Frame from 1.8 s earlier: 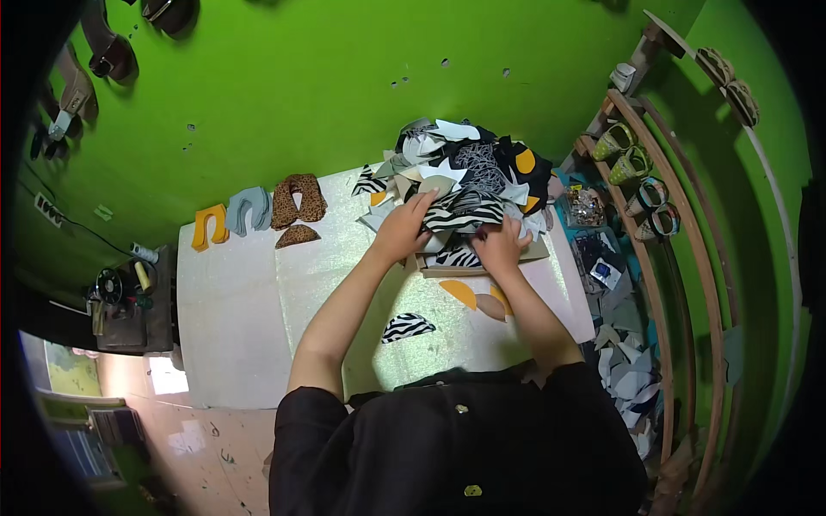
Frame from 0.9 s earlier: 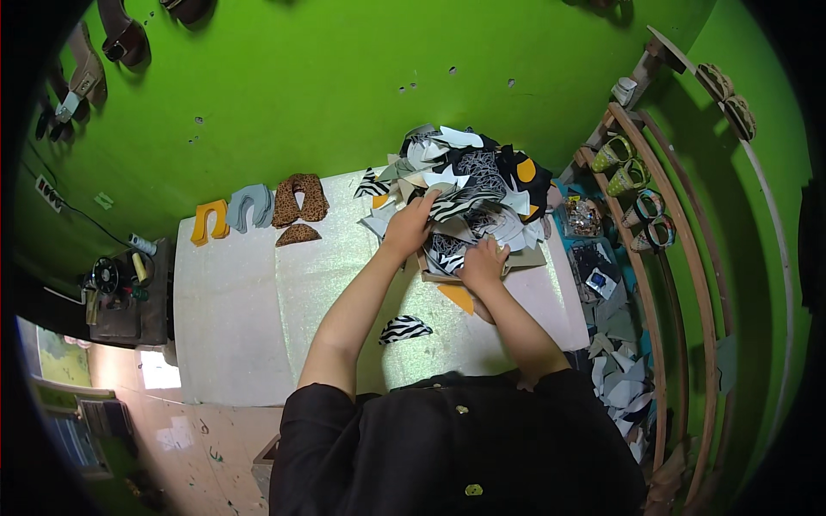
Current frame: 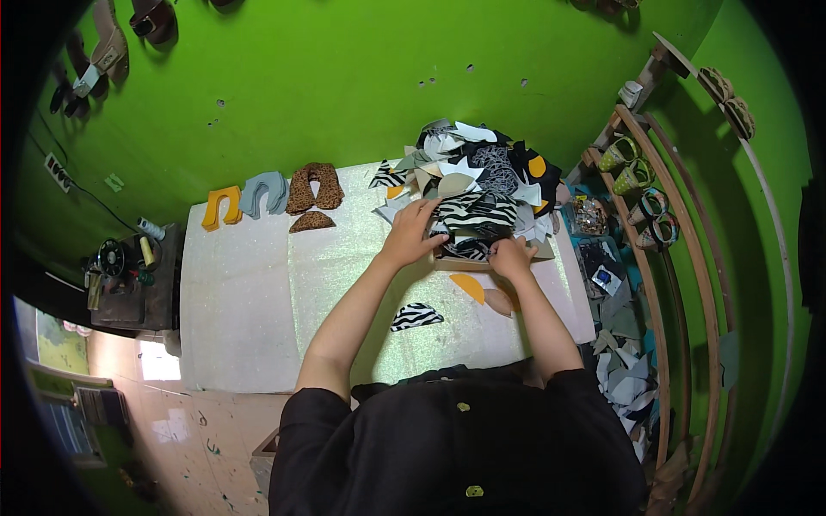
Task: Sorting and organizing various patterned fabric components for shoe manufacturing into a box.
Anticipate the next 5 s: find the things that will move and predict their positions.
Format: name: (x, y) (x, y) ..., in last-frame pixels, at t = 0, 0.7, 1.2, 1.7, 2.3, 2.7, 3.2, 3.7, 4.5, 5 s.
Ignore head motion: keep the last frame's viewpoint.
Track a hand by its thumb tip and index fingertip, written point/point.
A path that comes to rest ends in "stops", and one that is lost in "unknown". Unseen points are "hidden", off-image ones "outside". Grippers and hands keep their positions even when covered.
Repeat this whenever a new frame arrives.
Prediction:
stack of zebra-print half-moon pieces: (417, 316) (417, 316) (417, 316) (418, 315) (414, 317) (418, 317) (420, 315) (393, 328) (318, 300) (320, 286)
zebra-print half-moon piece: hidden hidden (492, 240) (450, 292) (418, 311) hidden hidden hidden hidden hidden
left hand: (442, 241)/(437, 199) (408, 261)/(393, 233) (406, 313)/(396, 288) (414, 338)/(406, 305) (415, 330)/(403, 307) (415, 330)/(406, 304) (414, 329)/(410, 305) (384, 338)/(383, 324) (312, 311)/(310, 295) (314, 296)/(308, 276)
right hand: (490, 259)/(493, 254) (485, 256)/(490, 247) (510, 242)/(510, 228) (475, 296)/(480, 278) (440, 314)/(444, 302) (432, 332)/(434, 307) (430, 327)/(434, 306) (403, 331)/(398, 320) (331, 302)/(325, 292) (325, 291)/(330, 268)

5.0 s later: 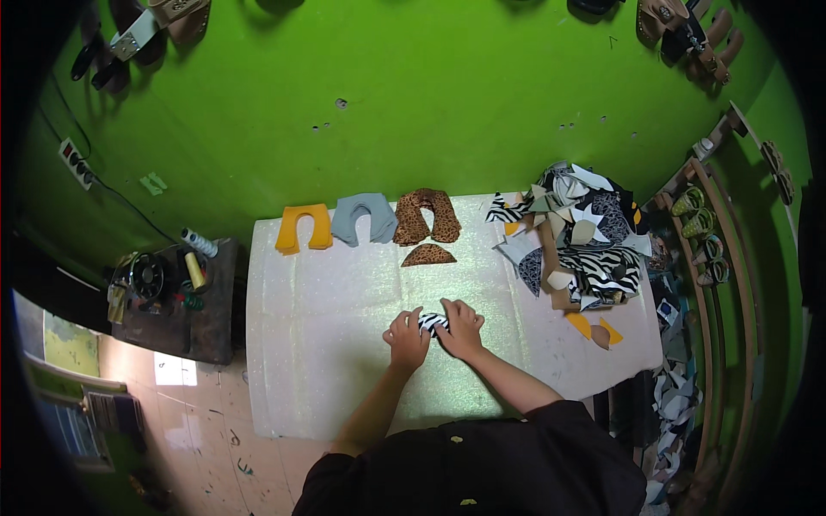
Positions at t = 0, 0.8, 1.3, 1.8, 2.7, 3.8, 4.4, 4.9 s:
zebra-print half-moon piece: (512, 250) (503, 278) (464, 359) (444, 374) (456, 365) (448, 359) (446, 362) hidden
zebra-print half-moon piece: hidden (518, 247) (518, 247) (518, 247) (518, 247) (489, 288) (449, 356) (447, 356)
left hand: (426, 333)/(418, 311) (418, 334)/(414, 319) (452, 352)/(452, 340) (437, 370)/(434, 357) (449, 366)/(445, 354) (434, 371)/(427, 355) (439, 364)/(436, 364) (446, 369)/(437, 348)
right hand: (440, 328)/(445, 304) (504, 284)/(501, 277) (490, 364)/(471, 364) (542, 374)/(553, 358) (496, 317)/(493, 307) (494, 303)/(491, 297) (467, 361)/(471, 354) (469, 358)/(479, 361)

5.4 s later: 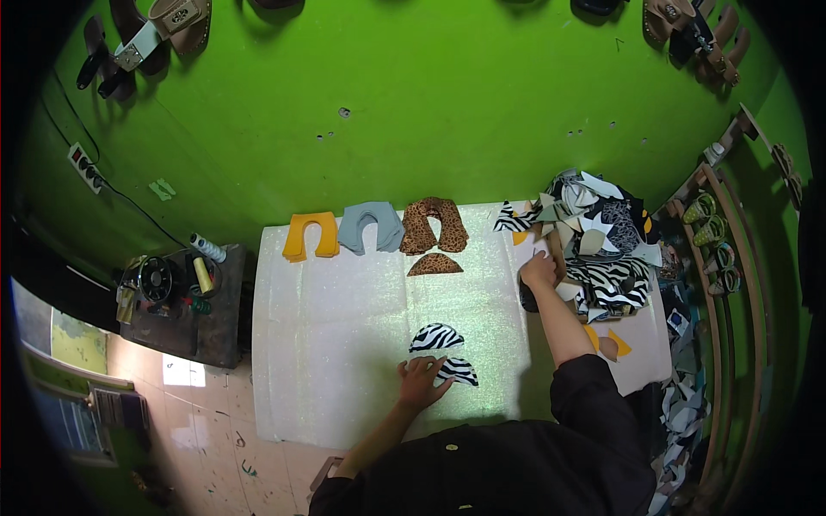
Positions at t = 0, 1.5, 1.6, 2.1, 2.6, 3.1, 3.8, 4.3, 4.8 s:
zebra-print half-moon piece: (506, 218) (506, 218) (506, 218) (506, 219) (500, 225) (500, 230) (500, 230) (500, 246) (448, 344)
zebra-print half-moon piece: (523, 222) (523, 222) (523, 222) (528, 216) (522, 217) (522, 216) (517, 210) (490, 226) (453, 342)
left hand: (452, 380)/(445, 360) (454, 381)/(457, 366) (457, 381)/(461, 368) (462, 390)/(463, 374) (458, 384)/(458, 370) (459, 387)/(458, 371) (459, 387)/(458, 372) (458, 386)/(457, 370) (440, 374)/(418, 352)
right hand: (529, 262)/(539, 255) (483, 300)/(481, 292) (495, 270)/(497, 260) (502, 228)/(520, 210) (503, 251)/(505, 241) (511, 233)/(528, 225) (520, 218)/(523, 214) (497, 236)/(503, 229) (466, 343)/(462, 335)

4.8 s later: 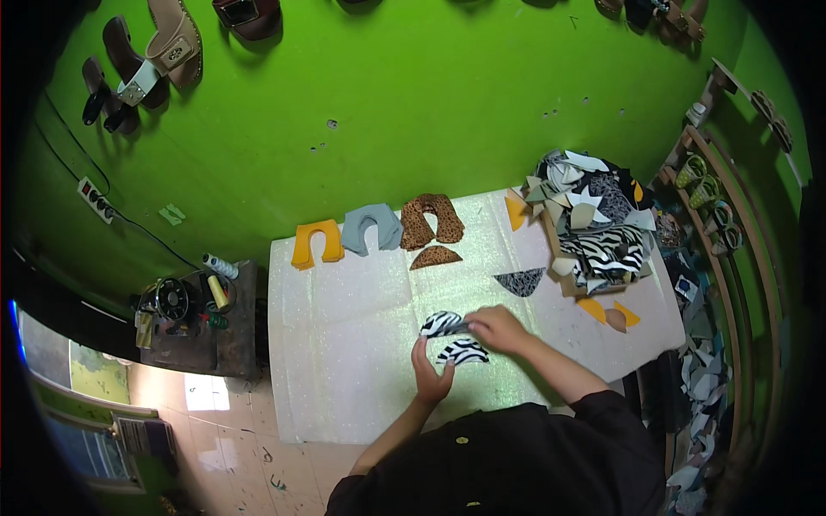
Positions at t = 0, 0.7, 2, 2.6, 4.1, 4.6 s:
zebra-print half-moon piece: (454, 330) (475, 372) (461, 342) hidden hidden hidden
zebra-print half-moon piece: (458, 326) (477, 372) (461, 341) hidden hidden hidden
left hand: (451, 361)/(427, 341) (464, 380)/(467, 373) (461, 356)/(448, 337) (460, 367)/(458, 357) (441, 338)/(428, 317) (441, 345)/(438, 329)
right hand: (472, 327)/(467, 320) (487, 375)/(483, 367) (471, 356)/(473, 334) (474, 362)/(472, 351) (457, 331)/(458, 311) (461, 343)/(451, 327)

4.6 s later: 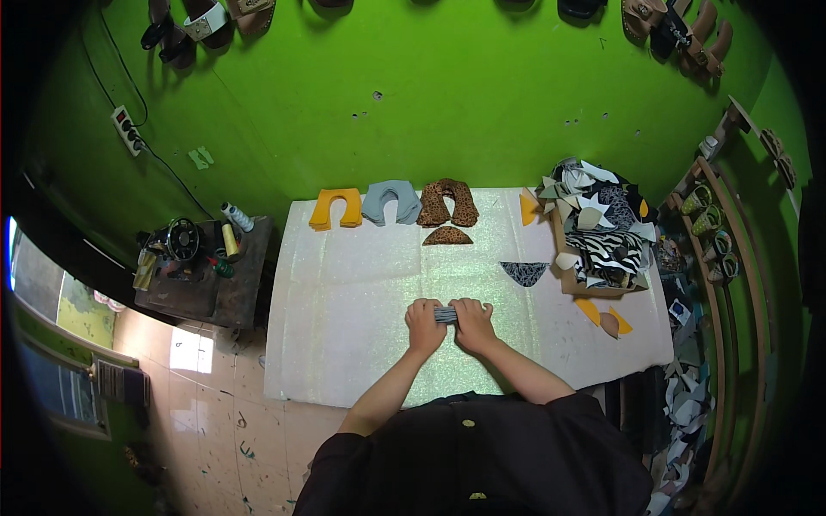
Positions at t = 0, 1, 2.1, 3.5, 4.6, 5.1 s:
stack of zebra-print half-moon pieces: (445, 313) (447, 314) (448, 256) stops
left hand: (440, 323)/(439, 306) (442, 326)/(433, 303) (444, 266)/(427, 253) (459, 297)/(455, 273) (573, 297)/(576, 283) (575, 300)/(580, 293)
right hand: (459, 323)/(452, 305) (455, 326)/(459, 303) (457, 267)/(469, 256) (481, 305)/(486, 286) (593, 309)/(602, 298) (591, 298)/(598, 284)

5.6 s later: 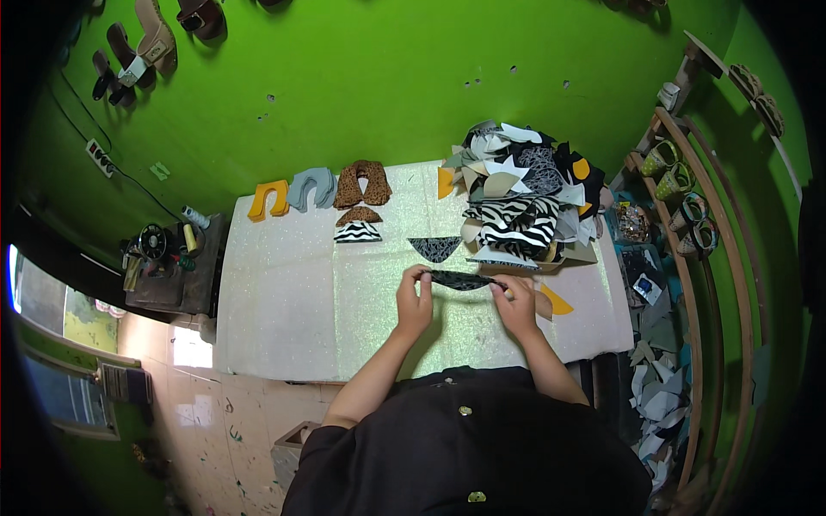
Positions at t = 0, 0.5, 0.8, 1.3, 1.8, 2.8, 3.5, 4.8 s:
black and grey patterned half-moon piece: (435, 248) (435, 248) (438, 247) (412, 253) (405, 287) (431, 322) (438, 322) (437, 318)
black and grey patterned half-moon piece: (460, 280) (460, 314) (454, 305) (460, 311) (459, 308) (434, 320) stops
left hand: (428, 275)/(428, 270) (410, 278)/(405, 271) (428, 255)/(417, 240) (408, 269)/(403, 272) (397, 295)/(384, 283) (399, 320)/(399, 318) (431, 328)/(432, 306) (423, 323)/(416, 318)
right hand: (495, 287)/(496, 281) (458, 293)/(454, 288) (458, 319)/(463, 288) (466, 331)/(478, 306) (469, 328)/(481, 302) (443, 316)/(443, 312) (444, 320)/(441, 311) (457, 326)/(462, 320)

